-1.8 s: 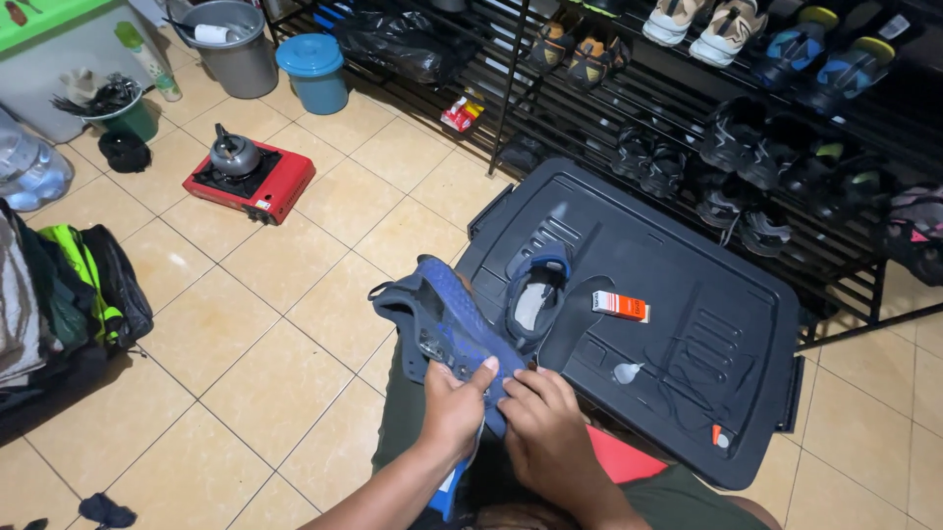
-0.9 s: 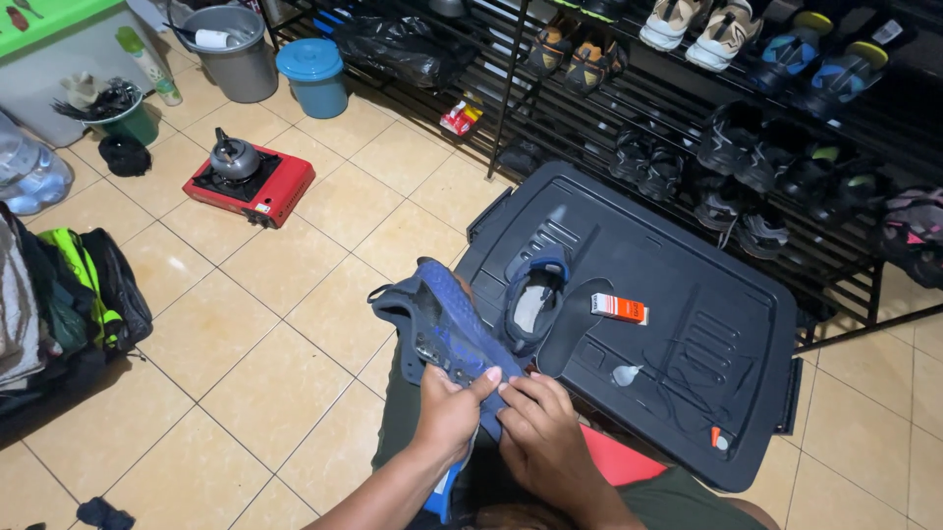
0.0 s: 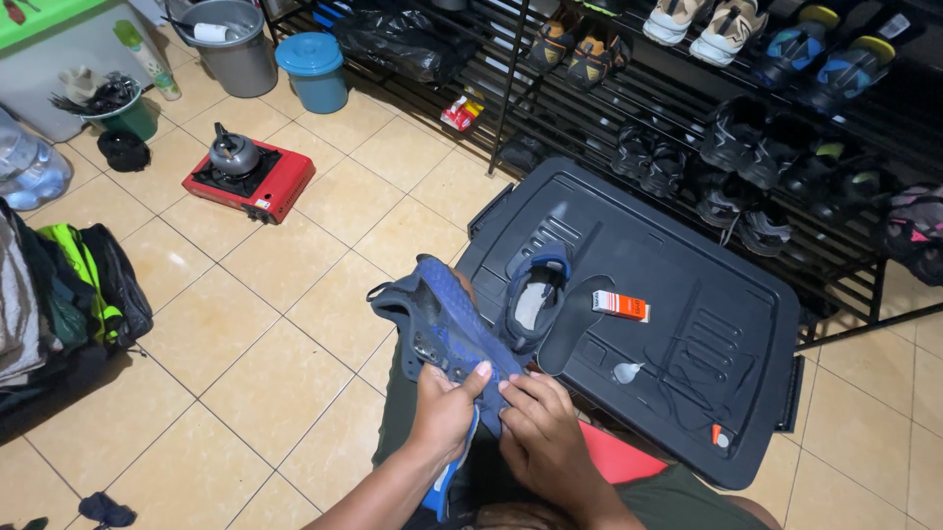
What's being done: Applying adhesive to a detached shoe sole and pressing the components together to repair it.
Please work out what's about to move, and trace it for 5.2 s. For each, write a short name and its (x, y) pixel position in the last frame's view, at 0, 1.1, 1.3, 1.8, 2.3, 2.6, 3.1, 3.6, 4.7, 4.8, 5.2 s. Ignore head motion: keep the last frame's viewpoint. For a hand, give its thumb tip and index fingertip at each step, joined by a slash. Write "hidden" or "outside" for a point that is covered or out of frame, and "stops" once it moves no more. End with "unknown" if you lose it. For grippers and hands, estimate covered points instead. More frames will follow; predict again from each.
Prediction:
navy sneaker with bright blue tongue: (452, 337) (462, 343) (462, 344) (461, 343) (467, 348) (469, 351) (470, 350) (477, 352) stops
left hand: (489, 363)/(478, 355) (484, 355)/(481, 339) (490, 363)/(479, 341) (510, 375)/(483, 352) (496, 374)/(470, 358) (497, 380)/(474, 346) (499, 381)/(477, 344) (506, 388)/(483, 343) (499, 384)/(481, 344) stops
right hand: (506, 424)/(501, 418) (514, 418)/(530, 394) (515, 417)/(531, 391) (515, 376)/(523, 374) (516, 373)/(513, 389) (515, 376)/(512, 391) (515, 376)/(513, 390) (523, 389)/(514, 395) (521, 383)/(515, 392) (523, 381)/(519, 388) (641, 389)/(668, 392)

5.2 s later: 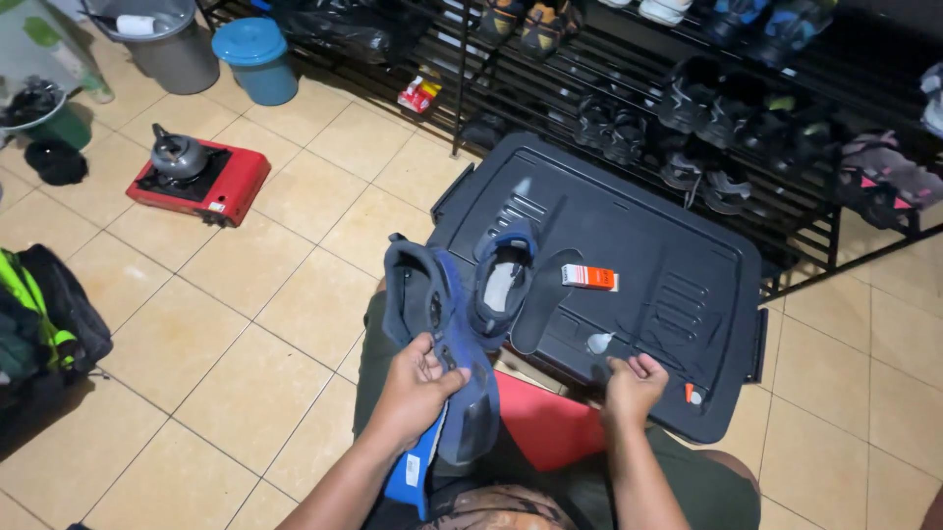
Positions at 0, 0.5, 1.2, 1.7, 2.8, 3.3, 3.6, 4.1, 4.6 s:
small white glue bottle: (600, 343) (593, 324) (584, 327) (611, 316) (495, 365) (495, 374) (496, 374) (498, 377) (609, 328)
left hand: (467, 367)/(451, 336) (465, 368)/(449, 361) (459, 370)/(458, 351) (460, 370)/(457, 358) (467, 368)/(437, 376) (465, 367)/(438, 377) (466, 367)/(438, 375) (465, 367)/(434, 376) (460, 367)/(450, 368)
right hand: (615, 359)/(641, 358) (604, 343)/(603, 345) (579, 341)/(590, 342) (595, 330)/(605, 323) (526, 369)/(519, 357) (534, 367)/(523, 368) (535, 366)/(523, 368) (544, 362)/(526, 371) (611, 335)/(613, 313)

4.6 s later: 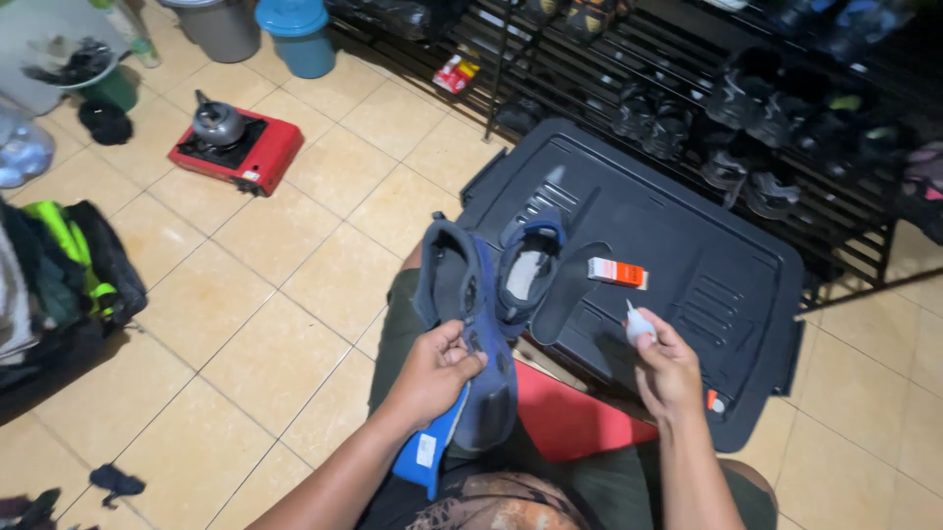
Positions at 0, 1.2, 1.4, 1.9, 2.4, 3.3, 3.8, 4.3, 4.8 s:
navy sneaker with bright blue tongue: (471, 327) (467, 327) (469, 327) (458, 332) (452, 334) stops
small white glue bottle: (638, 327) (633, 346) stops
left hand: (480, 353)/(469, 353) (475, 352)/(462, 355) (481, 349)/(468, 353) (470, 352)/(471, 345) (459, 348)/(434, 357) (456, 346)/(433, 358) stops
right hand: (637, 334)/(641, 312) (684, 381)/(712, 366) (551, 386)/(553, 344) (485, 429)/(483, 373) (471, 433)/(471, 374) (470, 434)/(471, 370) (466, 430)/(463, 374) stops

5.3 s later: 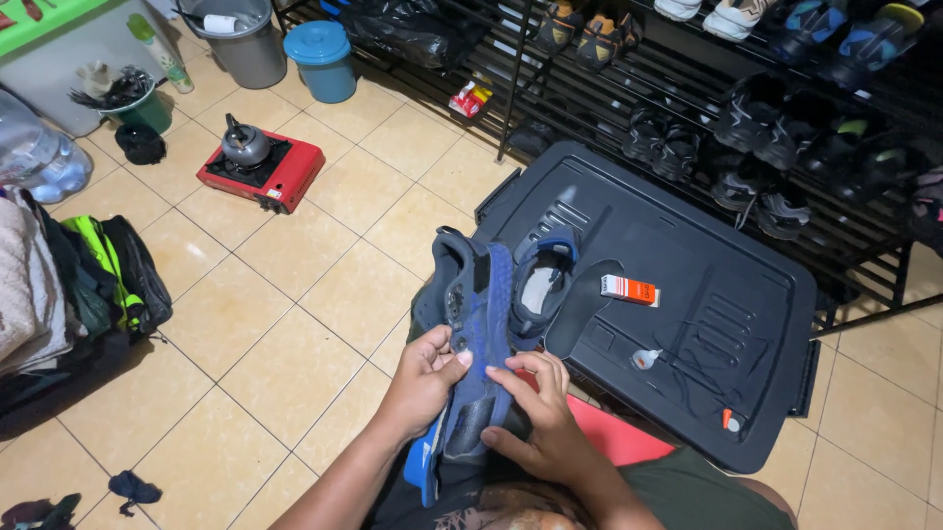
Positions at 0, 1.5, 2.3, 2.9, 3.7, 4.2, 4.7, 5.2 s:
left hand: (471, 351)/(452, 359) (474, 342)/(469, 349) (466, 346)/(463, 336) (467, 346)/(458, 327) (469, 349)/(463, 333) (469, 347)/(463, 330) (473, 347)/(466, 325) (486, 352)/(473, 317)
right hand: (485, 434)/(490, 372) (485, 425)/(485, 372) (483, 426)/(484, 373) (483, 426)/(484, 372) (483, 427)/(486, 373) (484, 425)/(485, 373) (490, 425)/(490, 371) (522, 372)/(511, 367)

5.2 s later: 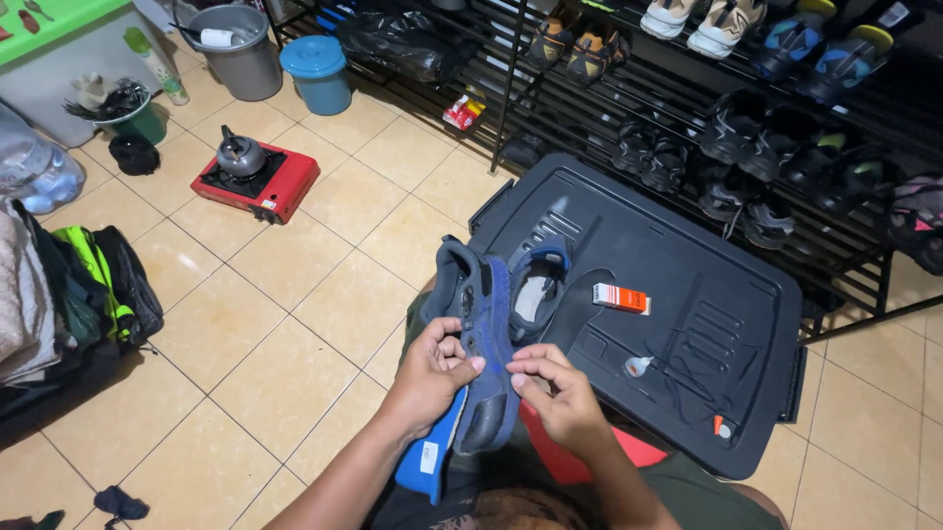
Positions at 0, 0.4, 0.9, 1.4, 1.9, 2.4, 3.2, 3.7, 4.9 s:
navy sneaker with bright blue tongue: (476, 342) (484, 341) (487, 342) (486, 343) (482, 342) (476, 345) (503, 185) (497, 220) (500, 236)
left hand: (482, 359)/(468, 325) (495, 368)/(474, 326) (498, 368)/(476, 325) (494, 369)/(475, 326) (487, 367)/(470, 327) (492, 374)/(476, 327) (510, 213)/(507, 172) (510, 248)/(509, 221) (645, 371)/(646, 363)
right hand: (516, 379)/(506, 373) (514, 371)/(510, 376) (514, 370)/(518, 381) (520, 368)/(518, 378) (520, 366)/(513, 381) (641, 381)/(634, 375) (742, 439)/(739, 431) (719, 423)/(728, 421) (740, 413)/(736, 423)

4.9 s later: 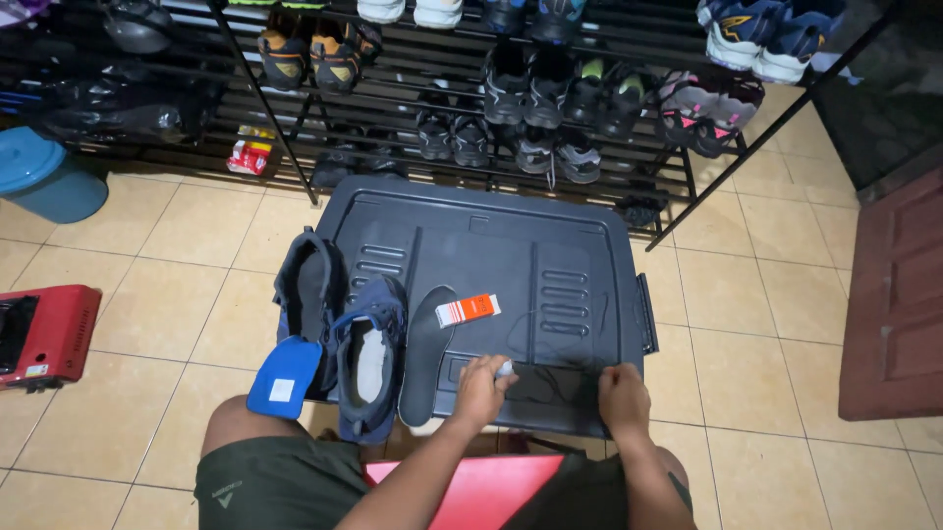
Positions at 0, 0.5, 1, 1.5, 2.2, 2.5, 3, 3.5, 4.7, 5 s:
small white glue bottle: (504, 370) (485, 388) (462, 423) (462, 421) (481, 425) (484, 426) (493, 382) (487, 385) (490, 392) (485, 395)
small orange glue cap: hidden (512, 376) (473, 415) (474, 424) hidden hidden hidden (502, 379) (527, 374) (505, 387)
left hand: (513, 376)/(512, 367) (487, 399)/(494, 384) (465, 441)/(475, 427) (464, 438)/(473, 424) (485, 441)/(495, 425) (489, 441)/(492, 434) (504, 392)/(501, 391) (492, 393)/(495, 396) (498, 401)/(507, 400) (498, 406)/(504, 408)
right hand: (610, 371)/(612, 379) (523, 380)/(512, 373) (483, 414)/(470, 411) (475, 417)/(483, 418) (488, 428)/(486, 417) (493, 435)/(502, 429) (503, 371)/(501, 369) (498, 388)/(486, 374) (503, 383)/(506, 394) (501, 393)/(497, 386)

